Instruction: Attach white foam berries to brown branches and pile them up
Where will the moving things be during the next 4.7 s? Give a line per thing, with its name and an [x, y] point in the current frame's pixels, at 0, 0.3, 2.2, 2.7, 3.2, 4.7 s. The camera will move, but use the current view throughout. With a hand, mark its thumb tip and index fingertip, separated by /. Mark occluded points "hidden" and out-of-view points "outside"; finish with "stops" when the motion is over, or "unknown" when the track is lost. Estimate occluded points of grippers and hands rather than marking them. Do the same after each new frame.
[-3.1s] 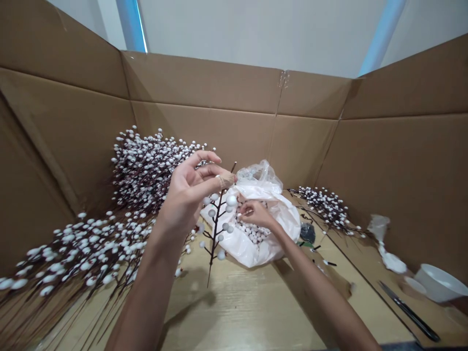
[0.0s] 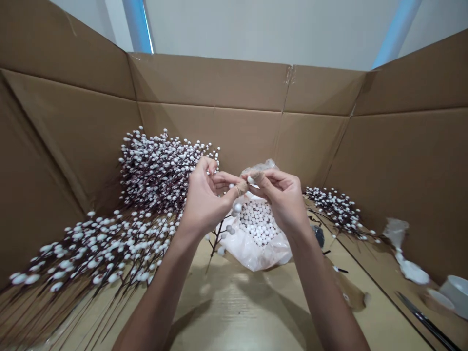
brown branch with white berries: [221, 227] [219, 224] [174, 260] [173, 265] [163, 249] [175, 243]
white foam berry: [252, 180] [241, 167] hidden hidden hidden hidden
left hand: [251, 186]/[218, 174] [243, 178]/[207, 167] unknown
right hand: [254, 172]/[248, 178] [251, 199]/[238, 193] [168, 271]/[170, 281] [160, 272]/[172, 288] [126, 281]/[143, 284] [172, 270]/[171, 258]

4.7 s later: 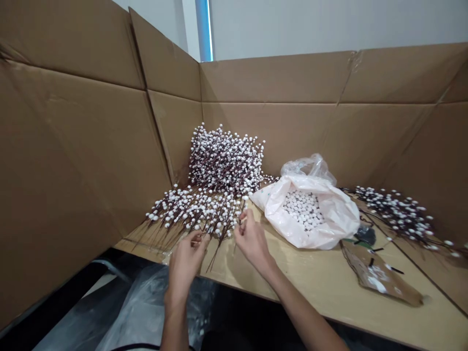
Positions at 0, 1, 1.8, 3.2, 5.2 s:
left hand: [208, 236]/[205, 235] [198, 238]/[199, 234] [192, 235]/[194, 235] [207, 217]/[204, 223] [288, 207]/[282, 203]
right hand: [239, 227]/[238, 220] [214, 212]/[216, 211] [215, 217]/[221, 211] [243, 218]/[242, 211] unknown

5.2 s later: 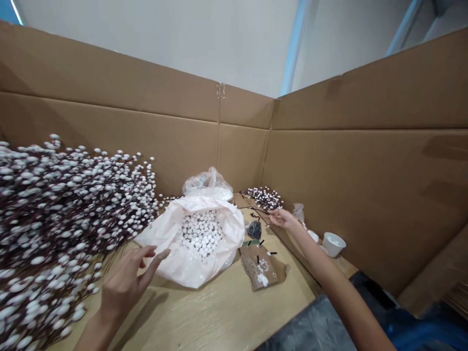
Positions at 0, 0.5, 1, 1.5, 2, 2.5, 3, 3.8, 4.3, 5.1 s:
brown branch with a few white berries: hidden [275, 193] [272, 197] [272, 183] [269, 184] [268, 171] [262, 195] [273, 159] [270, 137] [228, 154]
brown branch with a few white berries: hidden hidden hidden hidden hidden [254, 174] [258, 174] [263, 172] [255, 154] [226, 182]
left hand: [163, 254]/[156, 251] [162, 252]/[155, 251] [158, 252]/[155, 251] [160, 251]/[155, 251] [160, 251]/[157, 250] [159, 251]/[155, 250] [158, 251]/[155, 249] [160, 248]/[159, 245] [240, 192]/[236, 195] [230, 178]/[231, 177]

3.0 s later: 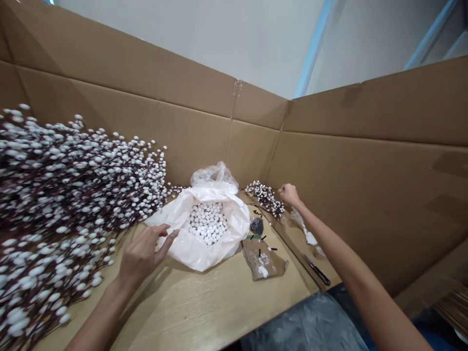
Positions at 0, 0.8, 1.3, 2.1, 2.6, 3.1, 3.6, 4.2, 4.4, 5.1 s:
brown branch with a few white berries: [268, 193] [282, 159] [286, 138] [248, 150] [291, 150] [319, 162] [305, 177] [272, 176] [236, 182] [198, 210]
brown branch with a few white berries: [265, 172] [272, 171] [269, 153] [243, 176] [246, 182] [259, 176] [256, 199] hidden hidden hidden
left hand: [174, 232]/[171, 230] [175, 230]/[174, 227] [253, 186]/[248, 189] [246, 172]/[248, 171] [246, 181]/[249, 182] [263, 171]/[260, 173] [275, 182]/[272, 182] [266, 229]/[267, 229] [240, 241]/[238, 233] [205, 257]/[204, 256]
right hand: [277, 190]/[279, 190] [292, 177]/[290, 180] [296, 168]/[296, 173] [278, 203]/[275, 204] [300, 193]/[298, 196] [319, 197]/[314, 199] [310, 208]/[305, 211] [268, 212]/[264, 216] [238, 220]/[236, 222] [197, 242]/[197, 247]

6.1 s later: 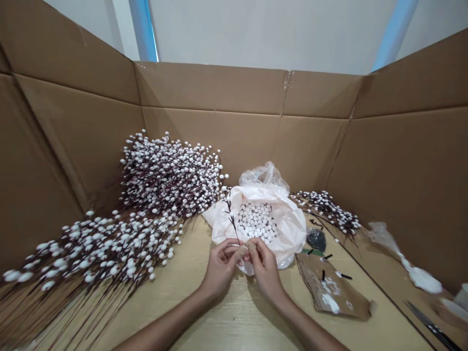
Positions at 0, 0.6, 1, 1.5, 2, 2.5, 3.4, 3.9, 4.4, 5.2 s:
brown branch with a few white berries: [230, 210] [238, 205] [240, 204] [245, 205] [246, 205] [245, 206] [246, 207] [238, 203] [229, 206] [223, 207]
left hand: [249, 251]/[245, 247] [254, 255]/[250, 252] [253, 255]/[250, 252] [253, 256]/[252, 253] [253, 258]/[251, 254] [253, 258]/[251, 254] [253, 258]/[252, 254] [253, 258]/[250, 253] [246, 249]/[242, 246] [241, 243]/[237, 241]
right hand: [249, 243]/[247, 254] [250, 239]/[248, 242] [251, 237]/[250, 249] [249, 239]/[249, 253] [249, 240]/[250, 245] [248, 241]/[249, 247] [248, 242]/[248, 248] [248, 241]/[247, 246] [247, 241]/[247, 257] [246, 250]/[233, 249]

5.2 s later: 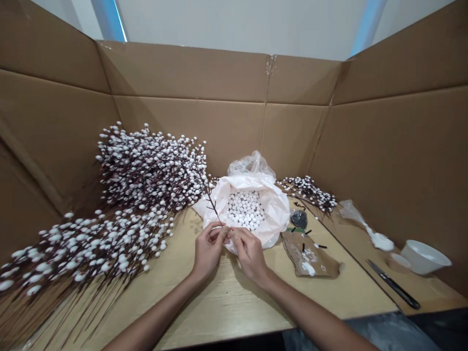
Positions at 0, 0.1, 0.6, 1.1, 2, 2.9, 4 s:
brown branch with a few white berries: [211, 197] [209, 195] [210, 198] [226, 191] [241, 193] stops
left hand: [230, 228]/[226, 227] [230, 229]/[226, 227] [230, 228]/[224, 226] [240, 239]/[236, 237] [242, 245]/[240, 240] stops
right hand: [235, 234]/[223, 234] [233, 234]/[224, 229] [234, 230]/[225, 231] [311, 215]/[303, 216] [320, 249]/[327, 253] [325, 248]/[333, 253] [325, 247]/[330, 256]

